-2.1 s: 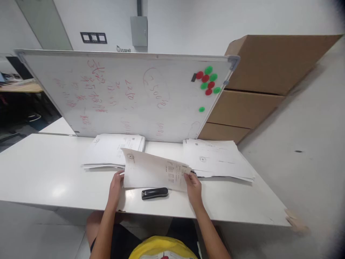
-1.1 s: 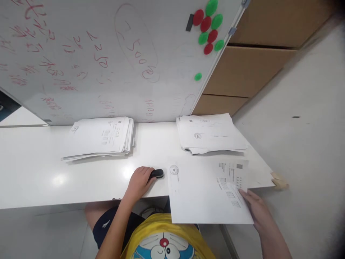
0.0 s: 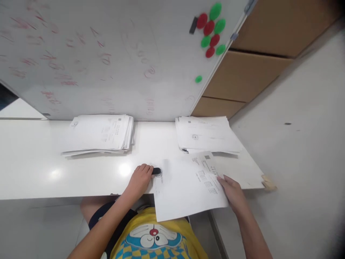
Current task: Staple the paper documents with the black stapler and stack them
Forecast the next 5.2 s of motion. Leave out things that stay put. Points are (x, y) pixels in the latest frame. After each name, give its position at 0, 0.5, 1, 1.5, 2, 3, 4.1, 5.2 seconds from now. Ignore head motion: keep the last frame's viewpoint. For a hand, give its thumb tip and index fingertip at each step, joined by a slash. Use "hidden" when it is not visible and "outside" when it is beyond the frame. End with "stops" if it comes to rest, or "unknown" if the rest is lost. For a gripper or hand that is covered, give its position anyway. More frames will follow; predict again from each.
black stapler: (150, 171) (144, 181) (144, 181) (144, 181) (144, 181) (147, 172) (147, 167) (149, 169)
white printed document with round seal: (188, 186) (208, 139) (203, 142) (211, 136) stops
white printed document with round seal: (97, 133) (97, 133) (97, 140) (153, 153) (178, 152) (197, 187) (191, 183) (194, 188)
left hand: (152, 175)/(155, 170) (133, 169)/(135, 159) (127, 156)/(125, 148) (162, 178)/(164, 173) (139, 148)/(138, 140) (153, 175)/(155, 168) (152, 170)/(154, 162) (155, 170)/(156, 163)
right hand: (217, 179)/(216, 178) (231, 139)/(230, 140) (214, 149)/(219, 142) (179, 166)/(179, 162) (203, 163)/(203, 159) (219, 179)/(217, 175) (222, 178)/(219, 173) (224, 181)/(222, 178)

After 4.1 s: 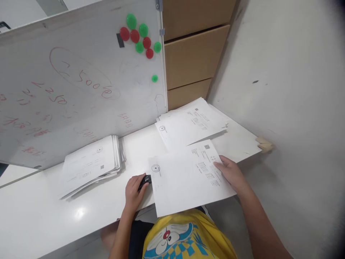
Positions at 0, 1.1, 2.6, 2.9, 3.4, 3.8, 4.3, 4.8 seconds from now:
black stapler: (143, 181) (145, 182) (145, 184) (145, 183) (146, 183) (145, 186) (141, 191) (141, 191)
white printed document with round seal: (190, 178) (196, 181) (204, 169) (192, 128) stops
white stamped certificate sheets: (89, 165) (89, 165) (89, 165) (89, 165) (89, 165) (89, 165) (96, 174) (114, 170)
left hand: (146, 183)/(146, 174) (149, 182)/(149, 174) (146, 185)/(145, 177) (145, 185)/(145, 178) (145, 183)/(145, 176) (138, 183)/(140, 177) (107, 185)/(115, 173) (124, 181)/(132, 174)
right hand: (213, 163)/(210, 159) (216, 165)/(214, 162) (217, 146)/(217, 143) (209, 115)/(212, 108) (159, 151)/(164, 135) (168, 148)/(172, 136) (163, 160)/(162, 153) (127, 163)/(128, 160)

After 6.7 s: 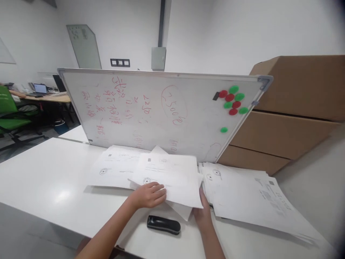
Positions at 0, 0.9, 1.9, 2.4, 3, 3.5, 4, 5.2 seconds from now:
black stapler: (163, 225) (163, 225) (169, 220) (169, 220) (166, 219) (166, 219) (166, 219) (167, 214)
white stamped certificate sheets: (168, 180) (186, 186) outside outside outside outside outside outside
left hand: (161, 196)/(167, 200) (160, 167)/(159, 164) (174, 227)/(176, 216) (173, 224)/(177, 214) outside/(182, 242) (183, 256)/outside (176, 243)/(174, 247) (173, 218)/(179, 210)

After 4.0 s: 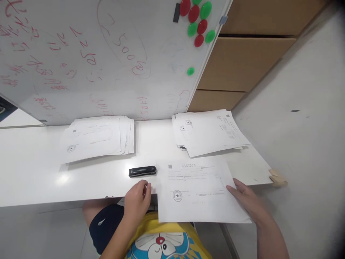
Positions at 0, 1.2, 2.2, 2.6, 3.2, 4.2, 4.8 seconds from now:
white stamped certificate sheets: (199, 191) (195, 186) (186, 186) (195, 182) (207, 132) stops
white stamped certificate sheets: (92, 139) (92, 139) (92, 139) (92, 139) (92, 139) (90, 140) (114, 150)
left hand: (149, 185)/(149, 187) (146, 169)/(151, 162) (146, 171)/(154, 163) (146, 171)/(152, 163) (146, 169)/(153, 161) (101, 154)/(103, 146) (114, 163)/(114, 149)
right hand: (224, 185)/(220, 179) (221, 181)/(217, 177) (213, 177)/(209, 174) (224, 165)/(219, 161) (238, 122)/(236, 120) (174, 154)/(176, 138) (141, 149)/(139, 142)

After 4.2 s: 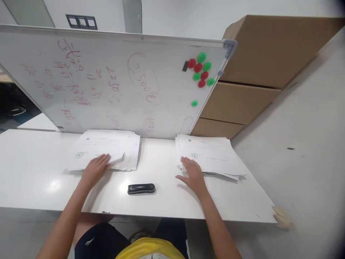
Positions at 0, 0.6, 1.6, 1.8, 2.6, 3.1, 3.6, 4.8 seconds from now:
white stamped certificate sheets: (100, 150) (118, 163) (113, 161) (114, 160) (122, 161) (125, 160) (123, 160) (115, 177)
left hand: (108, 164)/(110, 157) (119, 175)/(121, 161) (90, 159)/(84, 158) (90, 158)/(88, 157) (95, 158)/(86, 157) (96, 158)/(78, 159) (91, 162)/(89, 158) (89, 190)/(90, 188)
right hand: (176, 174)/(179, 159) (146, 165)/(145, 158) (135, 160)/(135, 156) (134, 161)/(135, 154) (148, 161)/(148, 157) (152, 161)/(152, 157) (150, 161)/(150, 157) (148, 153)/(151, 143)

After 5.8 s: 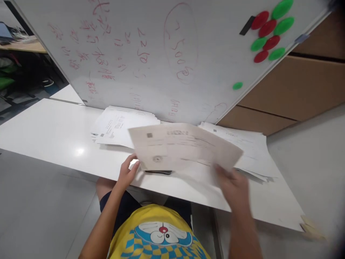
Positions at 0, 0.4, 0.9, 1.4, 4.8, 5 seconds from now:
white stamped certificate sheets: (182, 150) (214, 201) (213, 201) (213, 204) (238, 149) (238, 149)
left hand: (138, 164)/(139, 158) (164, 171)/(167, 164) (164, 172)/(168, 164) (163, 172)/(170, 164) (125, 145)/(131, 144) (106, 142)/(108, 140)
right hand: (215, 170)/(213, 170) (239, 210)/(233, 209) (239, 213)/(233, 212) (239, 215)/(232, 213) unknown

